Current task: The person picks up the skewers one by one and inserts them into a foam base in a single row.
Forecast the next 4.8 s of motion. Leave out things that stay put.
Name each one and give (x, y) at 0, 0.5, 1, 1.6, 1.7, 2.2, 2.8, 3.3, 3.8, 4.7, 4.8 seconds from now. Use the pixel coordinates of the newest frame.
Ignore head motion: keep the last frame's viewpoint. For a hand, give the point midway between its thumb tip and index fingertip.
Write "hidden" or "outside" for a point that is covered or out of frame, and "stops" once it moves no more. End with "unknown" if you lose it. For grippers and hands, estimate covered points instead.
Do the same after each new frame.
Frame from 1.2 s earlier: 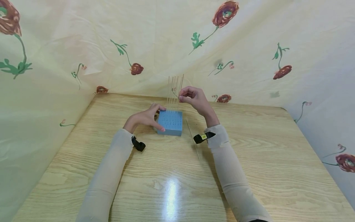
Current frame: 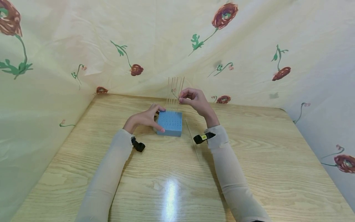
thin wooden skewer: (192, 141) (192, 141) (192, 141) (192, 141) (192, 141) (192, 141) (192, 141) (192, 141) (192, 140) (204, 131) (205, 131)
right hand: (185, 99) (185, 99) (185, 99) (186, 99) (186, 99) (189, 100) (193, 117) (196, 132) (196, 134) (208, 130) (209, 130)

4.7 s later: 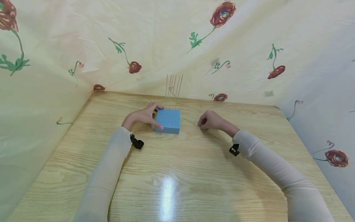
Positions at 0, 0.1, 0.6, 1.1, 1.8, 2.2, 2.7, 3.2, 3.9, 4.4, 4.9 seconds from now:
thin wooden skewer: (202, 128) (202, 128) (204, 128) (204, 128) (204, 129) (204, 129) (204, 129) (203, 120) (197, 108) (195, 99) (197, 85)
right hand: (206, 128) (206, 128) (208, 129) (209, 129) (210, 130) (210, 131) (210, 130) (205, 121) (203, 108) (201, 101) (200, 90)

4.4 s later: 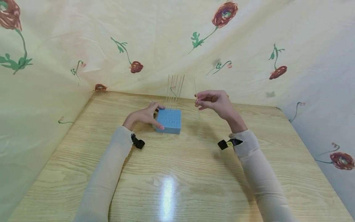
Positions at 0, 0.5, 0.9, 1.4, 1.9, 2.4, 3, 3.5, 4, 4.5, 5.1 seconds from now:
thin wooden skewer: (197, 99) (199, 85) (200, 79) (195, 83) (190, 86) (189, 89) (187, 90) (187, 91) stops
right hand: (202, 101) (202, 90) (201, 86) (198, 88) (194, 90) (192, 91) (191, 92) (191, 92) stops

